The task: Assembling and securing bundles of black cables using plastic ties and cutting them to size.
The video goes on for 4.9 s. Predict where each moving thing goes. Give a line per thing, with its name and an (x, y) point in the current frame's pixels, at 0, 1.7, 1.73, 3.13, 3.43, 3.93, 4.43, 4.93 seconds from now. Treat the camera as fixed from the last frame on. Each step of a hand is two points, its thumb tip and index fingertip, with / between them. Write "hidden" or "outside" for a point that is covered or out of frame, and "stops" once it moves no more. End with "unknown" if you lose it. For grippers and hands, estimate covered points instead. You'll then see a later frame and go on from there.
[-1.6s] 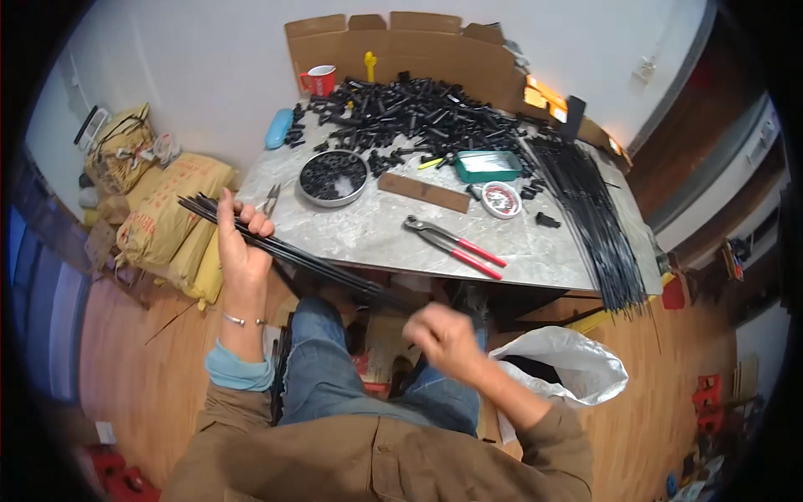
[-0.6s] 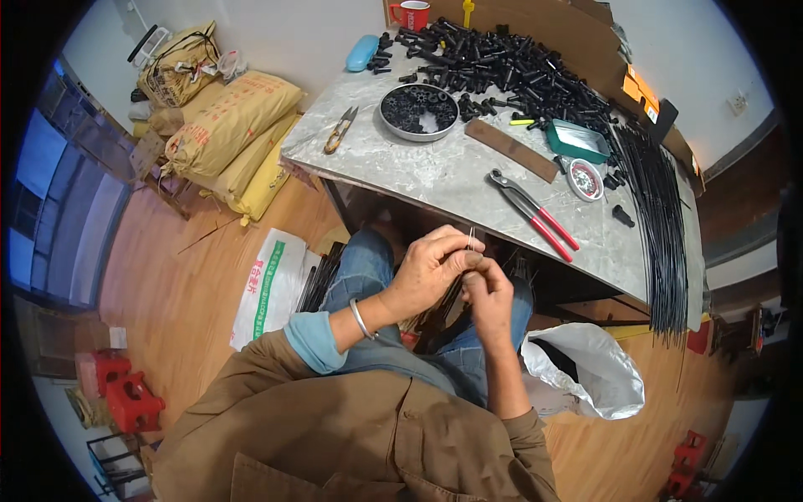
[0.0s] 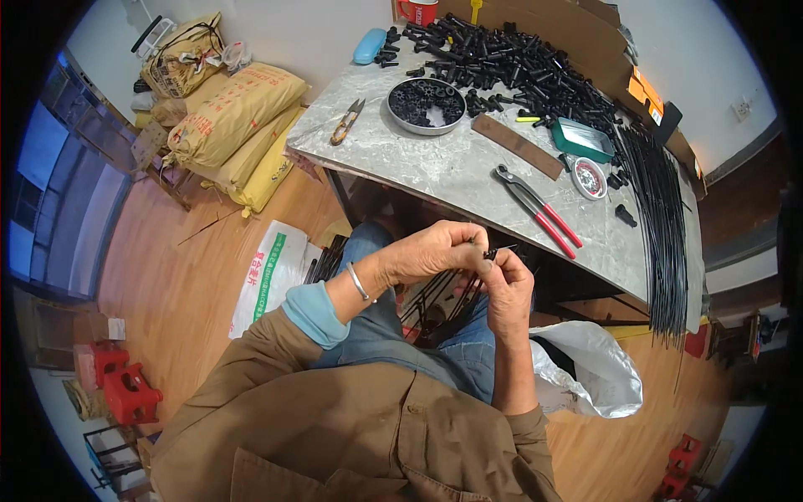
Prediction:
bundle of black rods with end cap: (449, 301) (436, 263) (437, 263) (444, 268) (444, 269) (445, 277) stops
left hand: (486, 245)/(472, 259) (485, 176)/(483, 188) (484, 179)/(483, 192) (475, 188)/(471, 197) (477, 189)/(475, 197) (485, 190)/(482, 198) (486, 218)/(489, 205) (488, 219)/(490, 204)
right hand: (481, 257)/(484, 273) (457, 235)/(450, 237) (457, 235)/(450, 238) (463, 239)/(454, 246) (461, 240)/(454, 246) (462, 241)/(454, 247) (470, 239)/(461, 245) (474, 237)/(466, 249)

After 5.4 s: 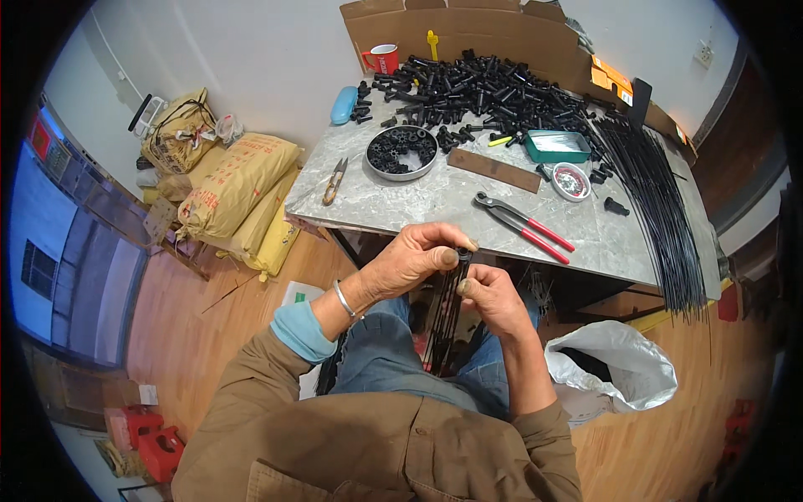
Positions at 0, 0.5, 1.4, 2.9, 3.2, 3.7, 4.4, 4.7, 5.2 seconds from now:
bundle of black rods with end cap: (445, 314) (444, 305) (437, 311) (441, 277) (433, 267) (435, 256) (443, 270) (443, 263) (432, 268)
red-handled pincers: (522, 226) (522, 226) (522, 226) (522, 226) (512, 220) (510, 263) (483, 314) (487, 286) (482, 291)
left hand: (457, 256)/(467, 247) (465, 235)/(465, 225) (465, 259)/(459, 254) (425, 240)/(450, 272) (415, 234)/(454, 268) (419, 226)/(452, 260) (433, 232)/(456, 259) (431, 229)/(447, 258) (418, 229)/(444, 260)
right hand: (456, 281)/(459, 290) (456, 257)/(462, 277) (453, 272)/(453, 287) (471, 251)/(468, 263) (517, 224)/(529, 222) (508, 279)/(528, 269) (477, 335)/(485, 318) (504, 305)/(488, 270) (495, 306)/(481, 279)

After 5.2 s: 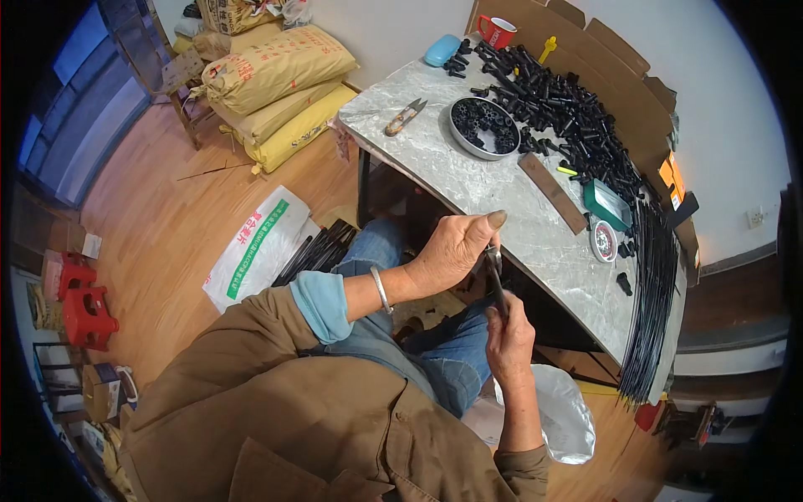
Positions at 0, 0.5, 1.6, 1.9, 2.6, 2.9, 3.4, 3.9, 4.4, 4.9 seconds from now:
bundle of black rods with end cap: (483, 257) (477, 247) (472, 255) (473, 256) (468, 272) (475, 271) (488, 200) (487, 197) (481, 202) (467, 283)
red-handled pincers: (499, 296) (502, 287) (490, 307) (490, 314) (483, 322) (478, 328) (611, 233) (607, 230) (613, 226) (598, 247)
left hand: (498, 217)/(490, 254) (488, 205)/(484, 246) (487, 212)/(479, 248) (491, 214)/(480, 257) (498, 229)/(479, 271) (503, 232)/(483, 277) (494, 166)/(492, 211) (492, 167)/(489, 210) (486, 168)/(486, 211) (512, 235)/(528, 252)
right hand: (503, 316)/(507, 286) (504, 312)/(514, 277) (475, 326)/(474, 324) (485, 330)/(467, 327) (476, 331)/(465, 351) (466, 333)/(463, 359) (611, 248)/(616, 243) (605, 241)/(611, 241) (611, 236)/(617, 238) (577, 245)/(570, 264)

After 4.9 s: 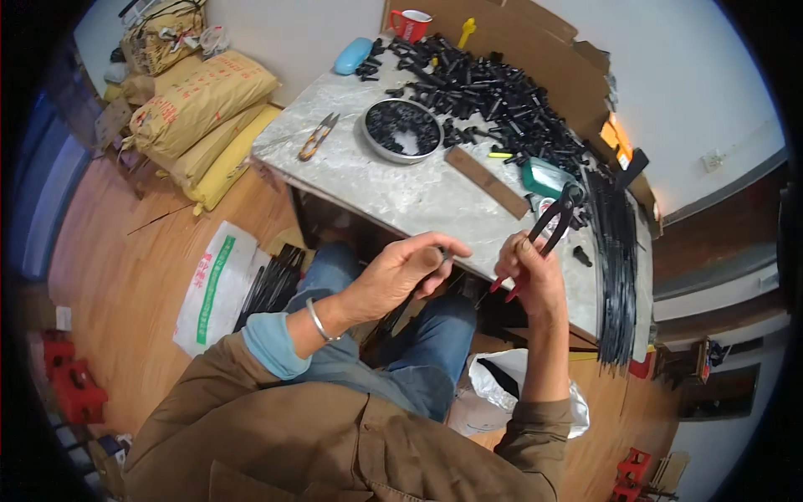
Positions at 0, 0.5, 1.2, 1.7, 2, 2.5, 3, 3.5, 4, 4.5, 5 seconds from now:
bundle of black rods with end cap: (404, 305) (403, 280) (401, 277) (402, 286) (393, 264) (404, 285) (401, 283) (414, 296) (215, 169) (260, 291) hidden
red-handled pincers: (542, 236) (468, 254) (456, 252) (447, 276) (446, 297) (446, 350) (443, 340) (455, 339) (482, 234) (500, 236) (500, 236)
left hand: (438, 249)/(466, 257) (403, 261)/(431, 250) (399, 250)/(427, 242) (405, 249)/(427, 254) (382, 218)/(410, 262) (410, 239)/(423, 291) (407, 240)/(410, 289) (420, 246)/(424, 291) (119, 41)/(188, 15) (263, 256)/(252, 251) (286, 241)/(278, 232)
right hand: (520, 237)/(516, 257) (438, 256)/(427, 270) (424, 253)/(417, 258) (416, 272)/(419, 258) (422, 318)/(419, 272) (433, 359)/(418, 338) (430, 347)/(429, 337) (439, 348)/(438, 342) (469, 248)/(491, 238) (554, 240)/(562, 234) (612, 257)/(619, 260)

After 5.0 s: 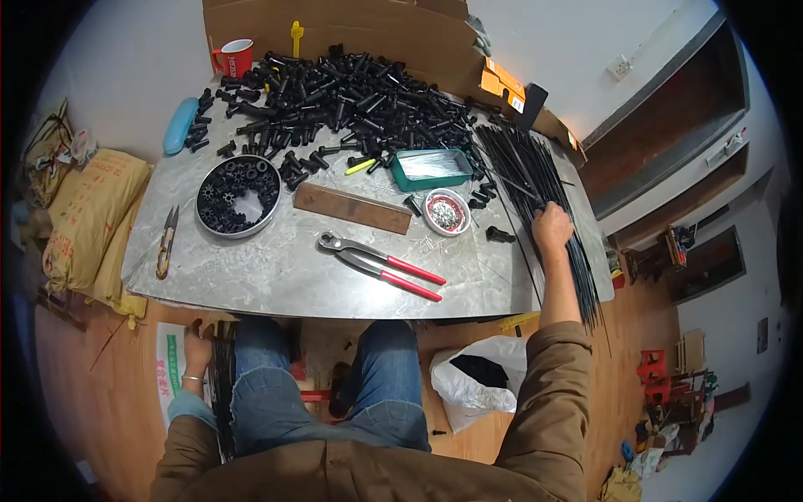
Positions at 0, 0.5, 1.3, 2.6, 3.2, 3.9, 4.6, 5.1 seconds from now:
bundle of loose black rods: (537, 201) (568, 183) (318, 143) (347, 135) (366, 121) (333, 132) (360, 226) (347, 252)
left hand: (208, 330)/(199, 323) (230, 327)/(224, 316) (384, 198)/(399, 214) (377, 107)/(389, 104) (404, 133)/(415, 133) (368, 153)/(373, 130) (379, 306)/(404, 279) (352, 336)/(375, 314)
right hand: (538, 212)/(547, 212) (566, 193)/(573, 197) (390, 309)/(391, 288) (525, 228)/(532, 228) (523, 192)/(515, 191) (409, 229)/(410, 227) (396, 283)/(409, 218) (380, 177)/(369, 143)

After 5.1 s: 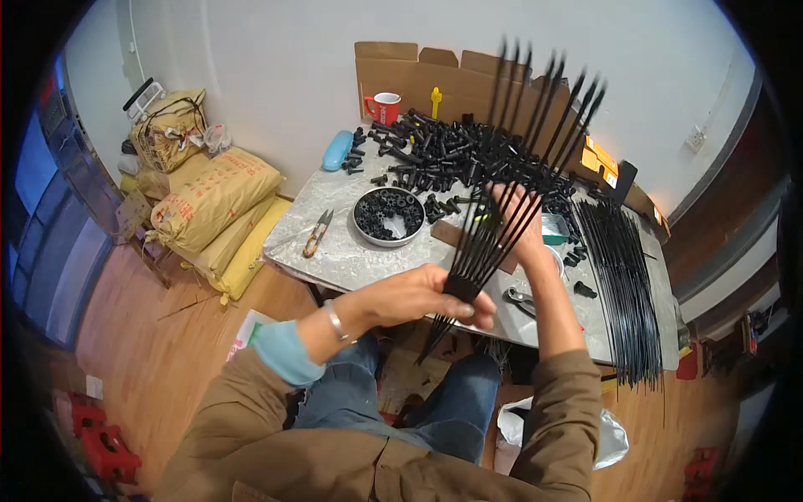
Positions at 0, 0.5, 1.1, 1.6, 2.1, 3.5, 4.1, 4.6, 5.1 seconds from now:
bundle of loose black rods: (479, 257) (468, 279) (470, 291) (466, 283) (461, 288) (459, 299) stops
left hand: (470, 314)/(486, 307) (473, 308)/(476, 295) (457, 311)/(475, 238) (498, 260)/(506, 256) (499, 262)/(504, 257) (499, 259)/(506, 260) (499, 261)/(509, 258) (506, 270)/(514, 266) (506, 272)/(515, 269)
right hand: (499, 226)/(494, 198) (494, 218)/(476, 215) (468, 281)/(455, 276) (524, 226)/(520, 221) (534, 225)/(536, 223) (524, 255)/(525, 246) (522, 255)/(526, 245) (530, 256)/(534, 248) (521, 255)/(525, 245)

